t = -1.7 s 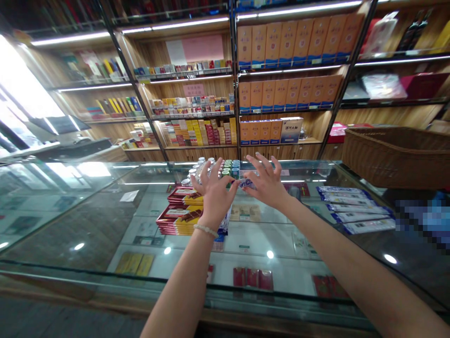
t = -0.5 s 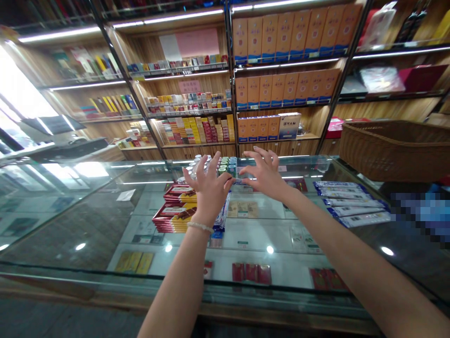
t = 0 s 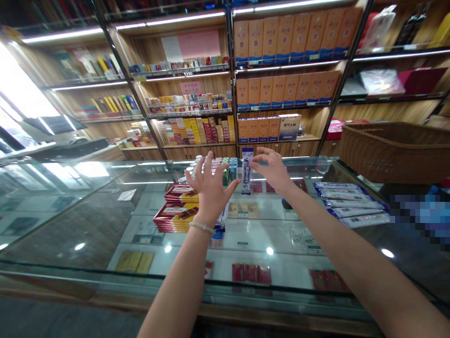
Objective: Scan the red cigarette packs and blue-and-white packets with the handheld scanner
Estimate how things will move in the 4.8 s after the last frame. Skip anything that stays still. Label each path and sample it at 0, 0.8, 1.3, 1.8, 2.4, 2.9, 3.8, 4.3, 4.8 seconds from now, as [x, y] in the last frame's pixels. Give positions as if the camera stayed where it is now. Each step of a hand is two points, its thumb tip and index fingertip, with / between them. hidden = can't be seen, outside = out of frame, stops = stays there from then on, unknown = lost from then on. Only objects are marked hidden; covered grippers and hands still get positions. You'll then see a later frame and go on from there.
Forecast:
blue-and-white packet: [247, 171] [250, 162] [249, 163] [230, 187] [218, 201] [217, 206] stops
left hand: [238, 178]/[228, 168] [234, 178]/[233, 185] [233, 176]/[230, 183] [216, 203]/[213, 211] [207, 214]/[203, 224] [205, 217]/[202, 223] [206, 219]/[204, 222] [208, 216]/[207, 212] [216, 217]/[210, 198]
right hand: [246, 164]/[249, 164] [264, 146]/[262, 149] [265, 147]/[265, 150] [243, 166]/[244, 170] [227, 181]/[226, 184] [223, 188]/[224, 190] [223, 189]/[223, 190] [222, 187]/[224, 182] [218, 190]/[219, 174]

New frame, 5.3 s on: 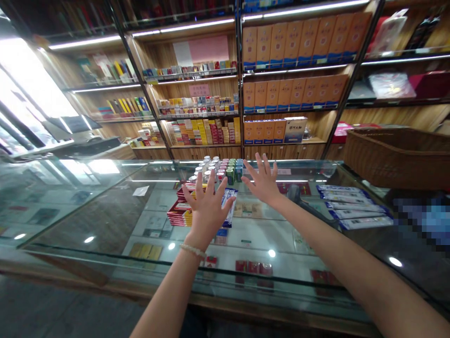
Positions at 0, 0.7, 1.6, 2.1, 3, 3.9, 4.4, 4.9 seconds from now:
blue-and-white packet: [340, 188] [340, 188] [340, 188] [340, 188] [340, 188] [340, 188] [339, 181] [319, 171]
left hand: [232, 197]/[227, 179] [266, 179]/[262, 163] [286, 174]/[282, 159] [307, 174]/[302, 159] [327, 186]/[324, 177] [321, 186]/[320, 184] [320, 179]/[317, 180] [300, 173]/[298, 174]
right hand: [243, 177]/[244, 161] [287, 170]/[289, 152] [331, 170]/[333, 153] [349, 172]/[352, 158] [356, 189]/[354, 182] [357, 189]/[357, 187] [358, 182]/[358, 182] [342, 175]/[342, 176]

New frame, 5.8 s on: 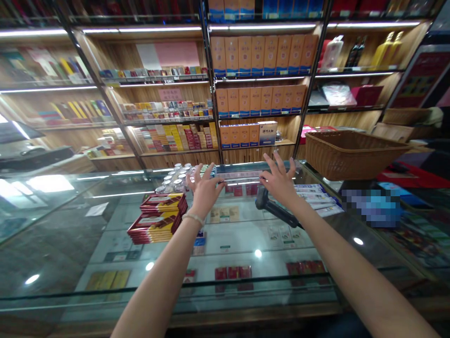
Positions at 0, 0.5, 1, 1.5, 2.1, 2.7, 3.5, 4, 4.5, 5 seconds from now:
blue-and-white packet: [241, 181] [238, 185] [233, 177] [232, 182] [243, 190] [244, 190] [244, 192] [245, 197] [244, 196] [243, 193]
left hand: [224, 184]/[224, 184] [221, 182]/[219, 182] [232, 185]/[228, 180] [233, 187]/[233, 188] [232, 199]/[233, 199] [233, 197]/[232, 196] [232, 195]/[230, 198] [234, 199]/[232, 201] [235, 202]/[233, 197] [232, 199]/[231, 195]
right hand: [262, 178]/[261, 180] [258, 187]/[258, 190] [250, 187]/[250, 190] [245, 196]/[247, 200] [251, 190]/[252, 181] [257, 184]/[257, 187] [251, 197]/[252, 184] [253, 198]/[252, 192] [254, 197]/[254, 192] [252, 199]/[253, 187]

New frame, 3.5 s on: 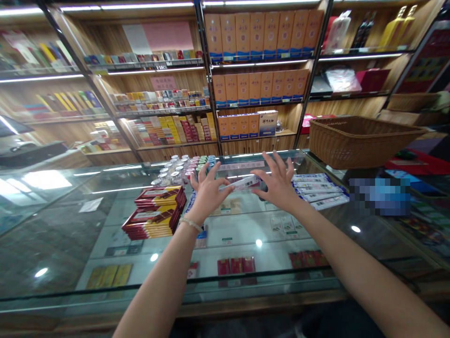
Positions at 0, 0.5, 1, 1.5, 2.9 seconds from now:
right hand: [252, 188]/[253, 174] [254, 189]/[253, 183] [256, 188]/[256, 182] [253, 190]/[254, 178] [267, 201]/[275, 192]

